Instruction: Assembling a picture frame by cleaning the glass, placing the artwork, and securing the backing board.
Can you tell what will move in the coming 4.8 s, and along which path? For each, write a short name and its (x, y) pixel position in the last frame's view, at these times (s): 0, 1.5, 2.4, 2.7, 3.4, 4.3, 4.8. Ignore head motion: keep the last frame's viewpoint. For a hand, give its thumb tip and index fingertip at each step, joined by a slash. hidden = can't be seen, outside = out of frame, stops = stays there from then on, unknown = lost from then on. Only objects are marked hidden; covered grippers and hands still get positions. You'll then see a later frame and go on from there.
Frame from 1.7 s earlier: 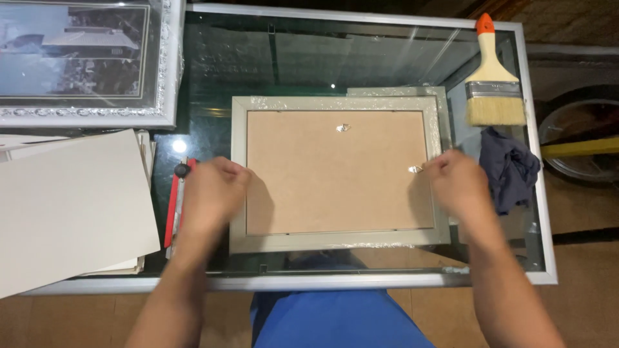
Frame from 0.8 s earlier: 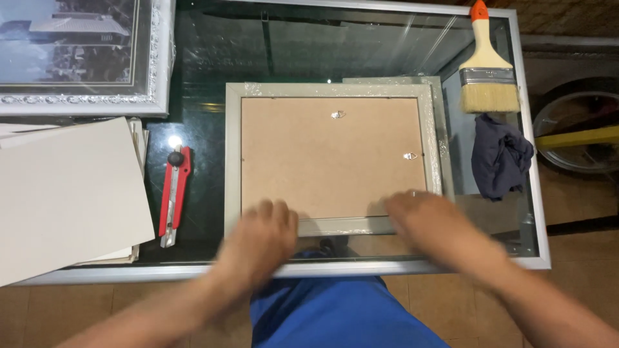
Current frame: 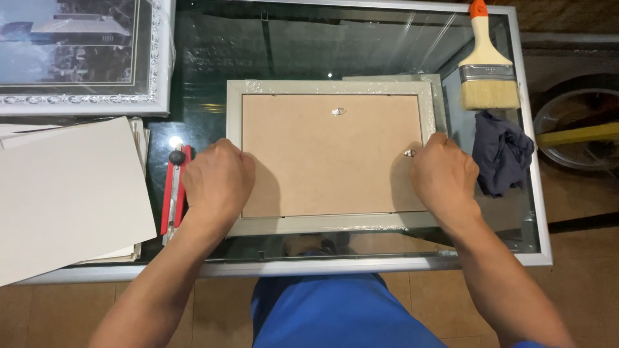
brown backing board: (333, 155) (333, 155) (333, 155) (326, 156) (325, 150) (377, 130) (340, 11)
left hand: (239, 161)/(234, 165) (263, 101)/(265, 98) (233, 155)/(223, 144) (247, 148)/(231, 127) (243, 153)/(237, 149) (238, 127)/(227, 117) (255, 63)/(244, 41)
right hand: (422, 152)/(433, 154) (394, 98)/(400, 103) (424, 148)/(420, 148) (354, 120)/(351, 121) (348, 111)/(362, 100) (479, 125)/(484, 116) (410, 73)/(422, 53)

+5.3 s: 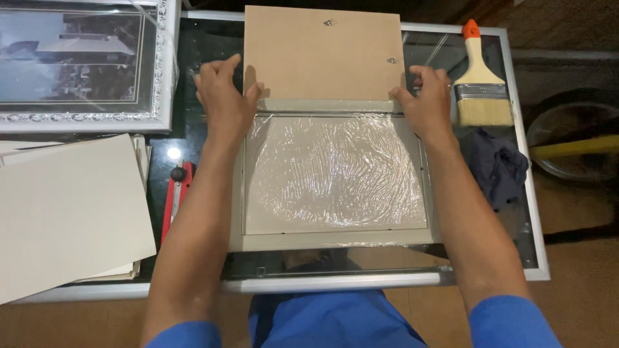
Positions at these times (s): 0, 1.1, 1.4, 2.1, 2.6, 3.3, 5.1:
clear plastic film: (335, 174) (328, 48) (327, 59) (324, 63) (344, 100) stops
off-white cardboard insert: (335, 175) (335, 175) (335, 175) (335, 175) (335, 175) (335, 175) (412, 313)
left hand: (260, 87)/(241, 62) (292, 100)/(275, 55) (316, 87)/(308, 61) (305, 88)/(269, 53) (292, 162)/(253, 99) (285, 206)/(250, 134) (259, 167)/(239, 130)
right hand: (395, 94)/(410, 72) (394, 104)/(392, 73) (344, 89)/(342, 65) (349, 93)/(368, 54) (408, 147)/(402, 118) (460, 151)/(442, 128) (409, 311)/(412, 331)

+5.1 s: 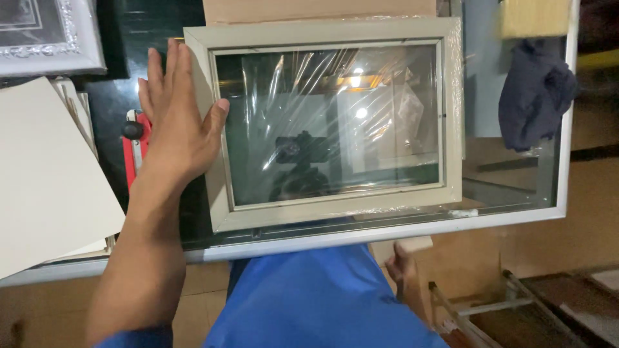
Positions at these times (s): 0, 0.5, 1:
beige picture frame: (327, 124) (330, 105) (329, 123)
left hand: (219, 102)/(182, 47) (218, 74)/(183, 16) (191, 15)/(187, 12)
right hand: (399, 245)/(399, 263) (407, 186)/(408, 182) (523, 197)/(521, 190)

